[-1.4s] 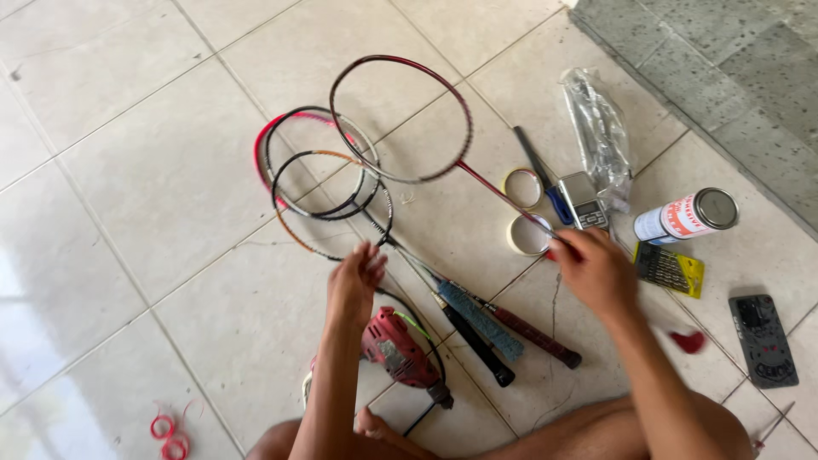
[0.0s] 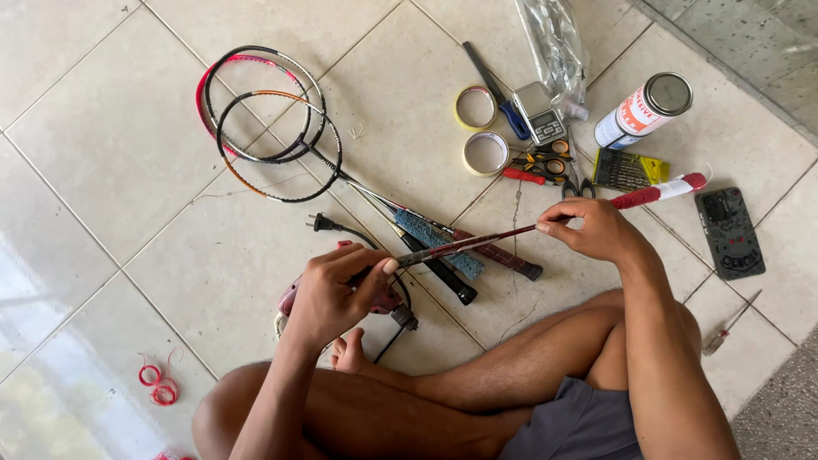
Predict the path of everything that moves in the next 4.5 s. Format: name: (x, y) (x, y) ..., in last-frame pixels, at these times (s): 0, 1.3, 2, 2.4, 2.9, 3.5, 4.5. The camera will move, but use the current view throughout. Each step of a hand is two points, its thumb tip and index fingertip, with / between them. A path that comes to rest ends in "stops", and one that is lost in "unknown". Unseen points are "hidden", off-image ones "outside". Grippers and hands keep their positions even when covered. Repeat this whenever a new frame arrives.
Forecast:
dark red badminton racket with red and white grip: (527, 230) (510, 229) (519, 231) (519, 233) (514, 232) (509, 231) (506, 232)
left hand: (392, 262)/(397, 267) (411, 275)/(426, 243) (431, 272)/(428, 263) (417, 271)/(424, 260) (408, 262)/(419, 255) (417, 276)/(408, 234) (418, 273)/(408, 233)
right hand: (544, 225)/(541, 224) (439, 265)/(432, 273) (457, 249)/(441, 245) (446, 236)/(448, 263) (430, 257)/(438, 275) (432, 241)/(429, 253) (424, 244)/(422, 251)

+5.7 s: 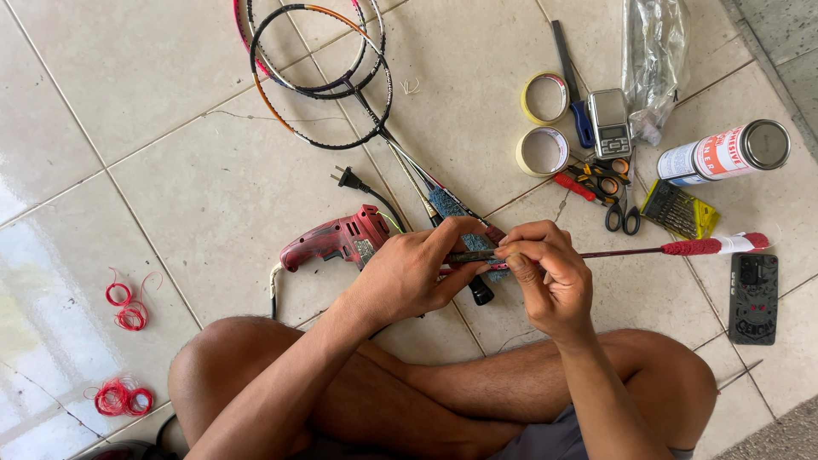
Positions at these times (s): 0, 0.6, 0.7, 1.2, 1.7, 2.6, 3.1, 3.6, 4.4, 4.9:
dark red badminton racket with red and white grip: (593, 254) (596, 254) (596, 254) (598, 253) (599, 256) (597, 254) (596, 255) (610, 255) (613, 258) (605, 255)
left hand: (479, 268)/(482, 227) (480, 268)/(487, 225) (481, 266)/(486, 222) (485, 262)/(492, 233) (488, 260)/(490, 240) (495, 259)/(486, 247) (489, 265)/(484, 249) (476, 263)/(481, 251) (472, 259)/(472, 260) (472, 257)/(466, 252)
right hand: (510, 254)/(498, 254) (512, 271)/(503, 267) (512, 272)/(503, 266) (506, 275)/(498, 267) (500, 275)/(492, 266) (496, 279)/(492, 275) (501, 279)/(491, 277) (523, 253)/(508, 242) (490, 235)/(488, 250) (492, 232)/(489, 250)

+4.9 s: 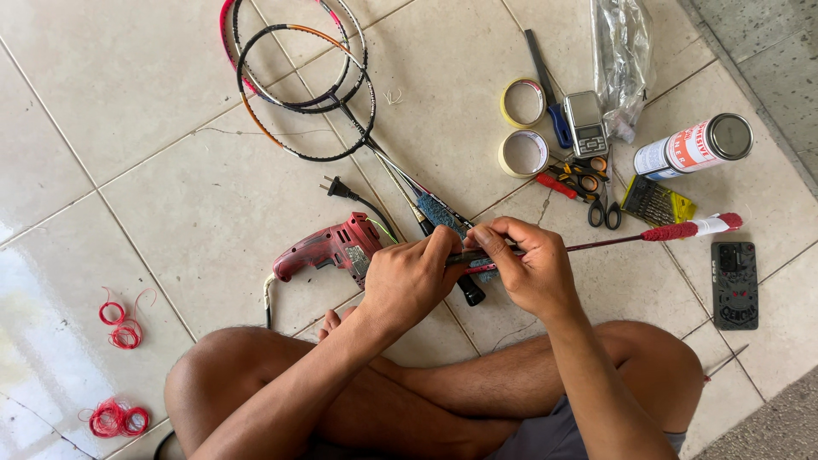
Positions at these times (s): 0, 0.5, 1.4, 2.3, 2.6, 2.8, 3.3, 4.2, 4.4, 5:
dark red badminton racket with red and white grip: (580, 247) (577, 247) (573, 247) (573, 248) (571, 249) (572, 249) (572, 248) (591, 249) (582, 251) (597, 253)
left hand: (457, 257)/(450, 251) (458, 257)/(449, 252) (455, 260)/(448, 248) (459, 262)/(447, 243) (456, 256)/(459, 242) (453, 255)/(463, 242) (468, 256)/(470, 236) (455, 251)/(459, 242) (453, 246)/(461, 246) (458, 250)/(459, 257)
right hand: (474, 230)/(472, 248) (477, 225)/(471, 242) (494, 242)/(485, 249) (492, 282)/(484, 278) (487, 280)/(480, 276) (483, 280)/(477, 277) (476, 276)/(468, 274) (511, 274)/(494, 243) (499, 225)/(477, 245) (477, 221)/(476, 237)

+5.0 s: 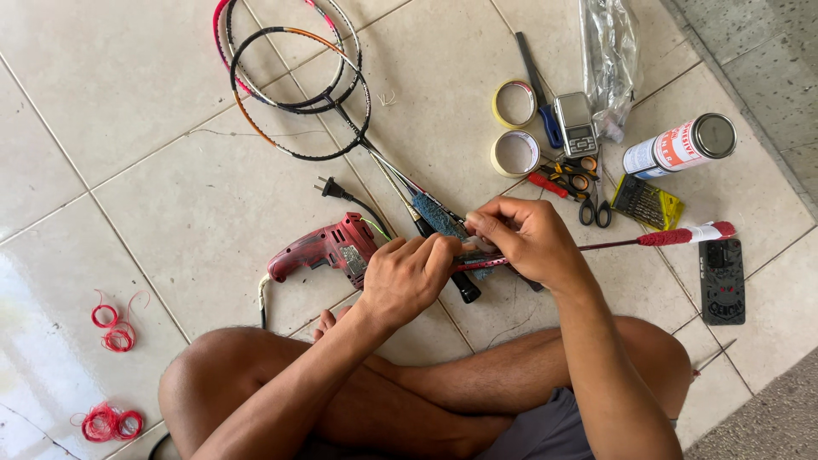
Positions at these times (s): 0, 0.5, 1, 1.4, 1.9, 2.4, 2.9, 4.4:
left hand: (452, 246)/(452, 253) (454, 248)/(457, 247) (458, 253)/(477, 240) (450, 260)/(469, 232) (445, 247)/(460, 238) (441, 244)/(449, 236) (450, 255)/(451, 232) (466, 257)/(446, 251)
right hand: (470, 218)/(469, 234) (487, 221)/(488, 272) (492, 201)/(481, 219) (494, 212)/(492, 224) (476, 201)/(495, 259) (464, 231)/(490, 268) (466, 229)/(473, 246) (488, 247)/(482, 253)

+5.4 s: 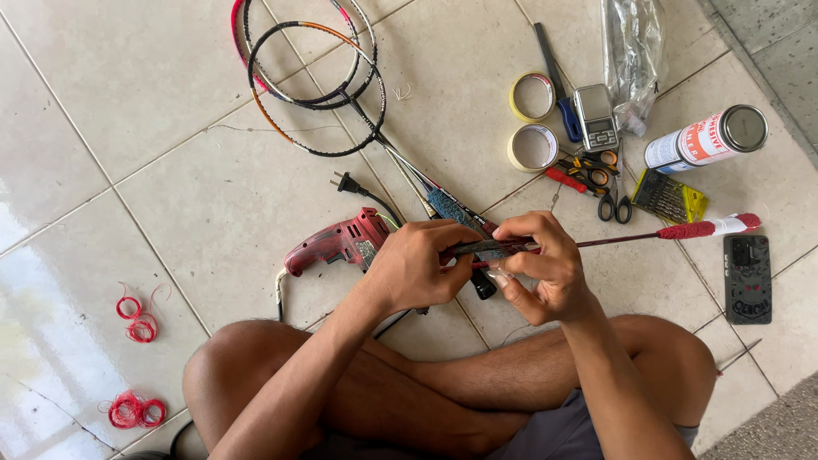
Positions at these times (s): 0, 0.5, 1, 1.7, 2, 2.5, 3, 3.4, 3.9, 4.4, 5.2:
left hand: (476, 257)/(481, 245) (487, 255)/(480, 247) (471, 251)/(469, 245) (461, 247)/(464, 256) (473, 251)/(461, 243) (471, 257)/(461, 237) (478, 263)/(468, 241) (475, 259)/(479, 242) (469, 255)/(474, 239) (468, 255)/(474, 240) (477, 254)/(470, 244)
right hand: (498, 276)/(492, 270) (493, 272)/(495, 275) (530, 270)/(510, 242) (480, 232)/(477, 242) (483, 226)/(480, 233) (492, 225)/(483, 229) (502, 238)/(495, 241) (502, 252)/(497, 254) (499, 276)/(493, 274) (499, 280)/(490, 278) (509, 294)/(475, 278)

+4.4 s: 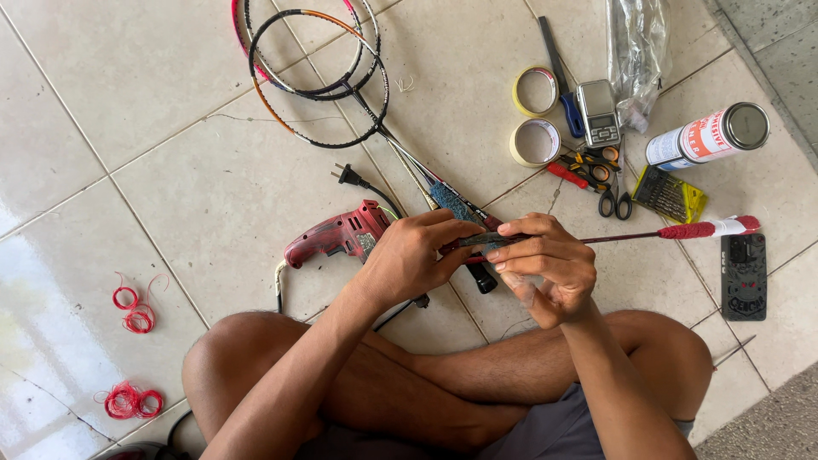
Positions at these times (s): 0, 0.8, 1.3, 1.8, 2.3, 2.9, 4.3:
left hand: (473, 247)/(479, 233) (482, 247)/(475, 237) (483, 252)/(472, 238) (458, 245)/(467, 236) (460, 248)/(464, 238) (462, 254)/(463, 232) (467, 249)/(476, 232)
right hand: (504, 273)/(495, 271) (513, 287)/(480, 270) (529, 278)/(496, 259) (502, 220)/(504, 259) (471, 231)/(492, 271) (471, 223)/(476, 243) (487, 265)/(482, 262)

